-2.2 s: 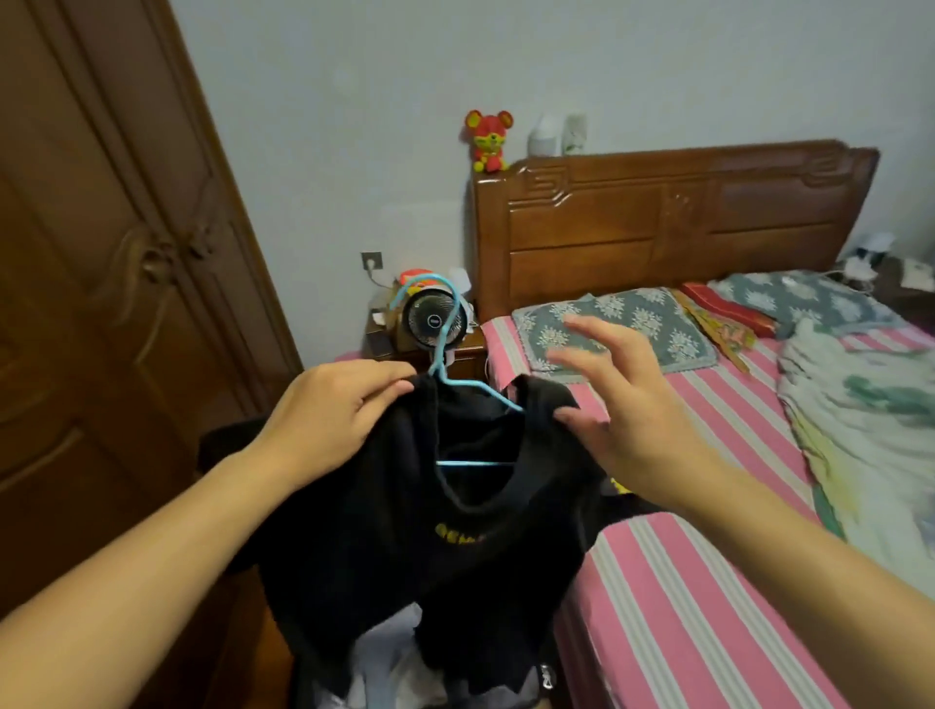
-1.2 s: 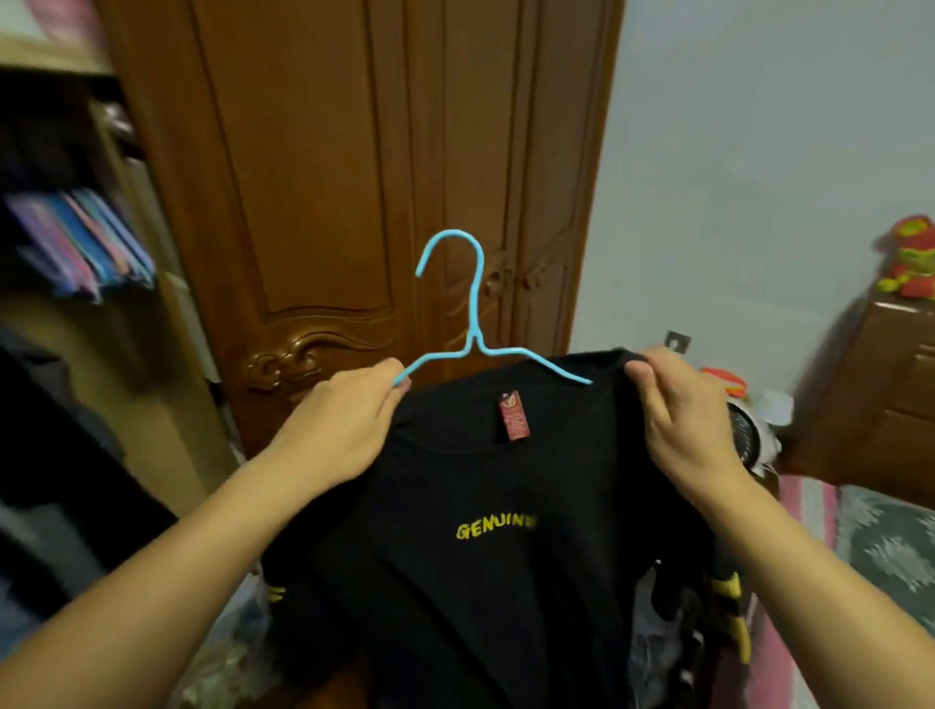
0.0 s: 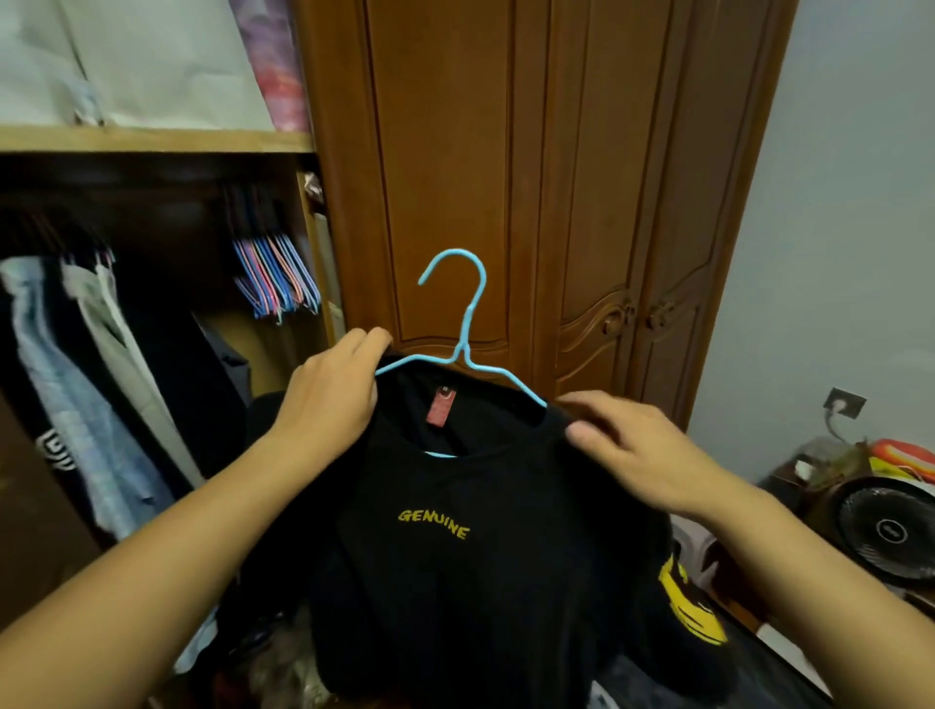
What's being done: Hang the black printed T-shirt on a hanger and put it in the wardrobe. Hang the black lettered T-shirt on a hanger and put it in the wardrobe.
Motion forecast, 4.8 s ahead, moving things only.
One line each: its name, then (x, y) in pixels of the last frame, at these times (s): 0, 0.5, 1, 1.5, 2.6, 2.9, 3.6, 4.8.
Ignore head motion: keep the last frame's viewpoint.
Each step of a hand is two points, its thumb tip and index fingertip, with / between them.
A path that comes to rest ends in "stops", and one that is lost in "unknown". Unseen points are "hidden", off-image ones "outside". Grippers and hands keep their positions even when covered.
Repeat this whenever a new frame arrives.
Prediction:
black GENUINE T-shirt with yellow print: (467, 556) (344, 510) (270, 412) (204, 325) (195, 359) (196, 358) (196, 358) hidden
light blue hanger: (462, 358) (313, 338) (246, 302) (171, 226) (94, 238) (114, 239) (114, 239) hidden
blue hanger: hidden hidden hidden hidden hidden hidden (221, 242) outside
left hand: (365, 370)/(383, 349) (287, 361)/(268, 358) (35, 350)/(30, 324) (23, 308)/(2, 270) outside outside outside outside/(514, 700)
right hand: (573, 417)/(559, 403) (444, 428)/(392, 386) (331, 369)/(295, 348) (252, 304)/(221, 274) (117, 324)/(97, 290) (173, 340)/(157, 310) (240, 261)/(240, 256) outside

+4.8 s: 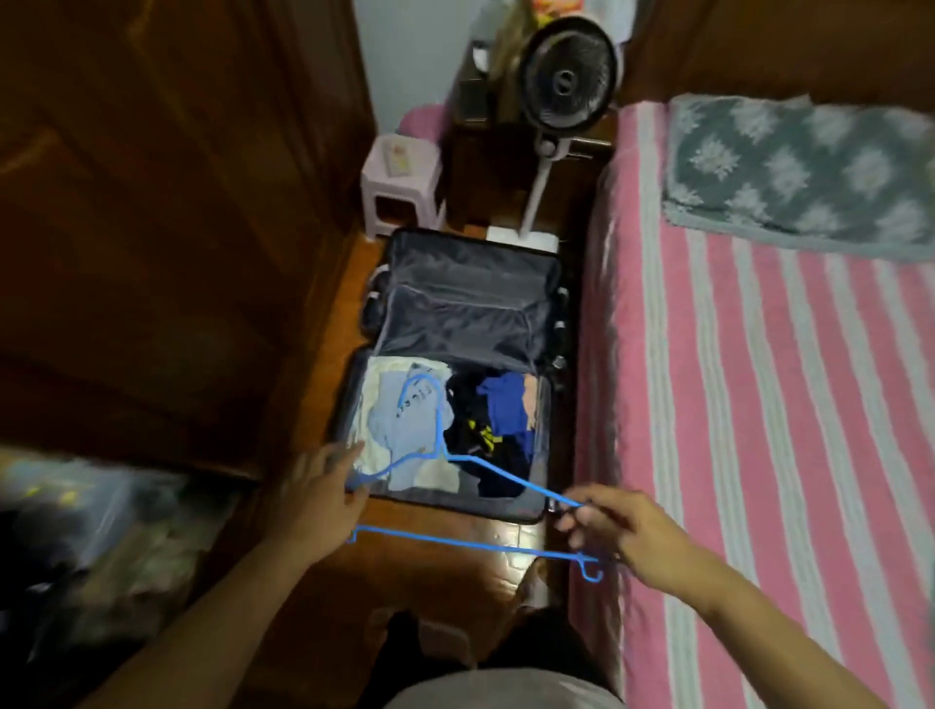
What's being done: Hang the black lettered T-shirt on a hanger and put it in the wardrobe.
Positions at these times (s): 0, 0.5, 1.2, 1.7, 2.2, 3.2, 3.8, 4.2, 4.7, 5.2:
black PROHIBIT lettered T-shirt: (478, 431) (478, 431) (479, 439) (483, 425) (544, 407) outside outside outside outside outside
blue hanger: (443, 460) (594, 482) (552, 480) (555, 471) (675, 466) hidden outside outside outside hidden
left hand: (364, 486)/(357, 461) (488, 490)/(502, 469) (504, 456)/(495, 462) (471, 435)/(467, 438) (574, 377)/(585, 370) unknown
right hand: (572, 505)/(562, 515) (600, 451)/(591, 469) (557, 481)/(555, 472) (563, 468)/(559, 462) (689, 466)/(672, 451) unknown

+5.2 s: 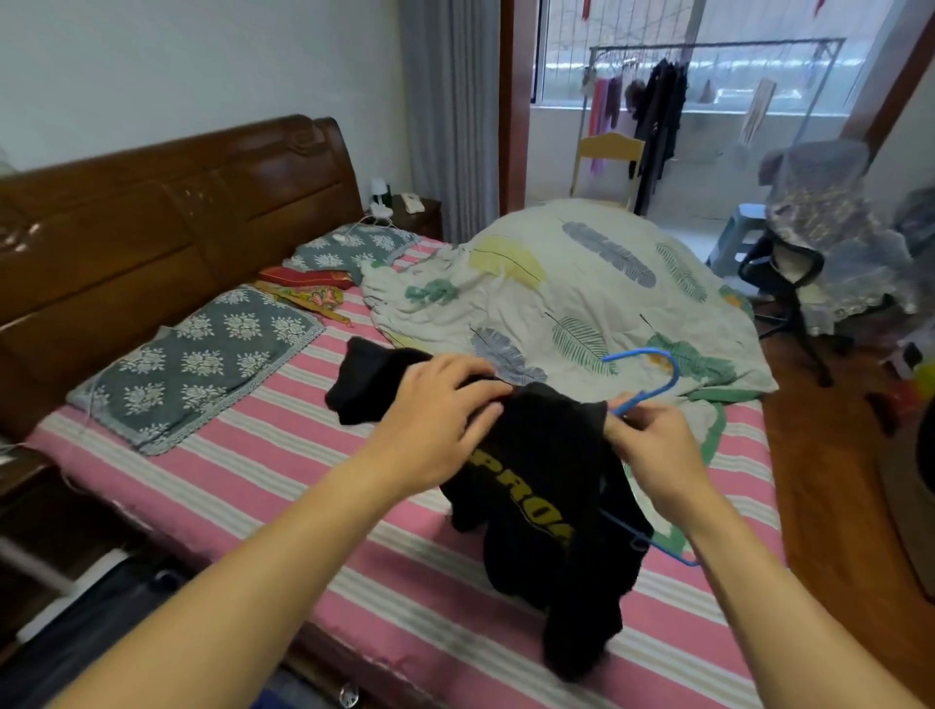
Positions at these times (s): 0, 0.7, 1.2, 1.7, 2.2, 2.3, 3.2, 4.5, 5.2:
black PROHIBIT lettered T-shirt: (526, 490) (433, 529) (407, 513) (354, 515) (289, 555) (284, 562) (188, 622) outside outside
blue hanger: (617, 417) (448, 383) (344, 432) (305, 377) (231, 400) (234, 406) (126, 416) outside hidden
left hand: (497, 404)/(505, 386) (436, 395)/(444, 408) (325, 441)/(325, 454) (276, 387)/(291, 383) (202, 415)/(217, 406) (207, 420)/(217, 419) (88, 450)/(108, 438) unknown
right hand: (596, 420)/(596, 433) (484, 501)/(488, 458) (565, 424)/(535, 426) (426, 392)/(451, 404) (465, 361)/(452, 369) (438, 366)/(444, 362) (175, 423)/(222, 420) outside unknown

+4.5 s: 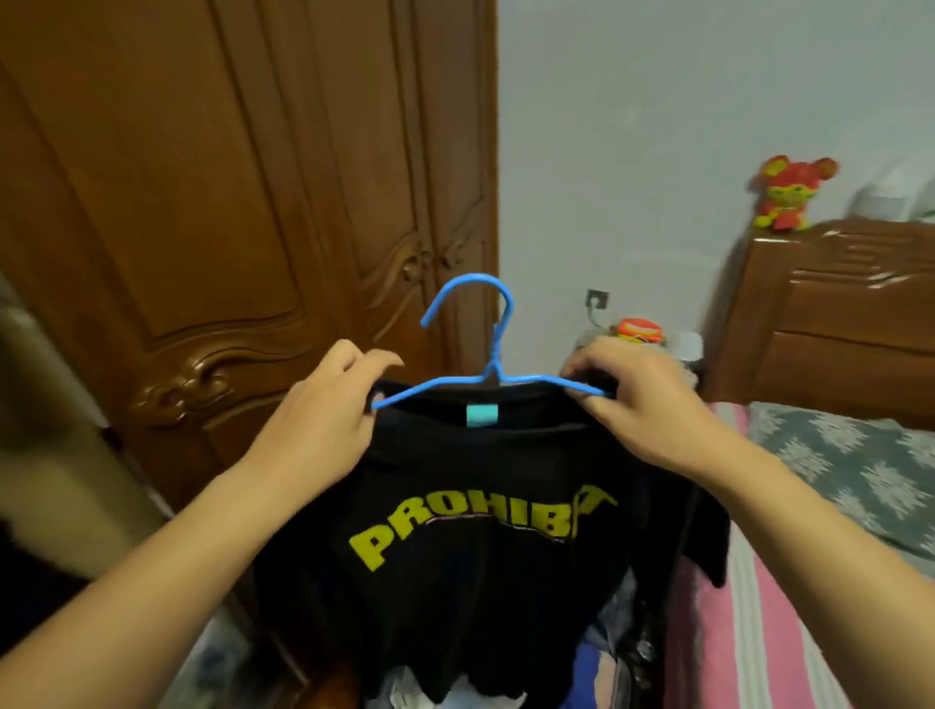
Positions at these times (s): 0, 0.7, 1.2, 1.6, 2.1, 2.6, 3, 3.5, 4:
black PROHIBIT lettered T-shirt: (475, 541) (393, 581) (337, 585) (373, 578) (205, 626) (12, 561) outside outside outside
blue hanger: (494, 376) (376, 340) (311, 347) (308, 341) (120, 341) outside outside outside outside
left hand: (377, 402)/(407, 366) (292, 393)/(305, 364) (214, 395)/(215, 381) (199, 438)/(203, 461) outside outside outside outside outside
right hand: (570, 392)/(563, 382) (453, 350)/(444, 350) (425, 365)/(406, 375) (432, 343)/(428, 343) (331, 407)/(300, 404) (138, 384)/(29, 377) outside outside outside

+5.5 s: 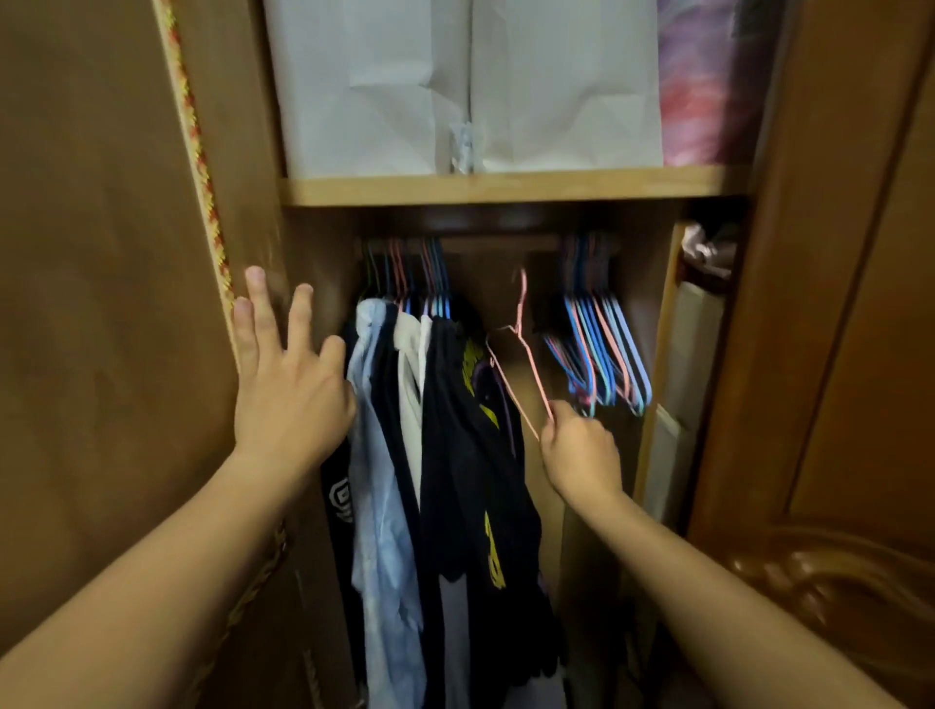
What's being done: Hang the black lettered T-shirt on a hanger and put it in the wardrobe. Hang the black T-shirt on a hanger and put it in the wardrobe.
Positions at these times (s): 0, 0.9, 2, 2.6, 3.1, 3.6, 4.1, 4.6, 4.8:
pink hanger: (519, 358) outside hidden hidden hidden hidden hidden hidden hidden
left hand: (330, 388)/(316, 376) outside outside outside unknown

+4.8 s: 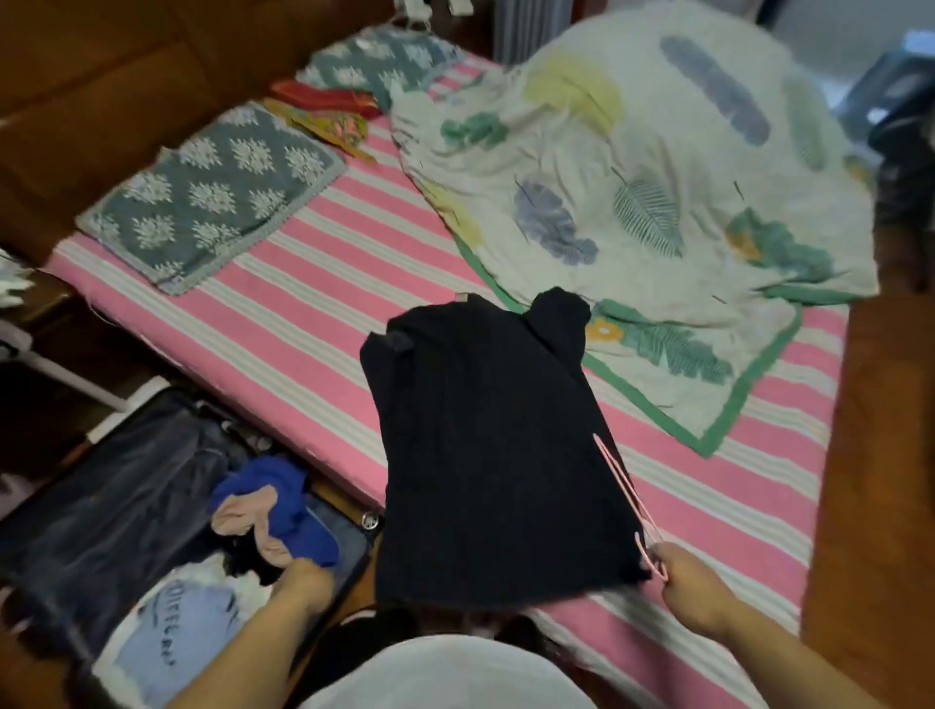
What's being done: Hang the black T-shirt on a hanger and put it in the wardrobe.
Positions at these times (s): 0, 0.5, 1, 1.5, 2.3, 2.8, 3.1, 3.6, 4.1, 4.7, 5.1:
plain black T-shirt: (489, 460) (497, 412) (476, 411) (498, 433) (511, 447) (106, 452) outside outside (342, 305) (502, 318) (463, 327)
pink hanger: (636, 519) (595, 381) (541, 385) (582, 416) (550, 450) (379, 302) (146, 281) (105, 194) (545, 50) (646, 207) (594, 197)
left hand: (328, 534)/(319, 555) (407, 415)/(410, 420) (414, 326)/(406, 325) (486, 397)/(496, 393) (436, 370)/(425, 380) (20, 198)/(25, 236) outside outside outside/(259, 33) (563, 59)/(517, 119) (487, 21)/(439, 93)
right hand: (668, 591)/(647, 584) (589, 386)/(571, 366) (527, 385)/(527, 373) (586, 401)/(578, 392) (536, 456)/(529, 443) (378, 281)/(387, 299) (151, 230)/(153, 273) (62, 120)/(106, 186) outside/(552, 14) (638, 141)/(632, 181) (588, 127)/(589, 175)

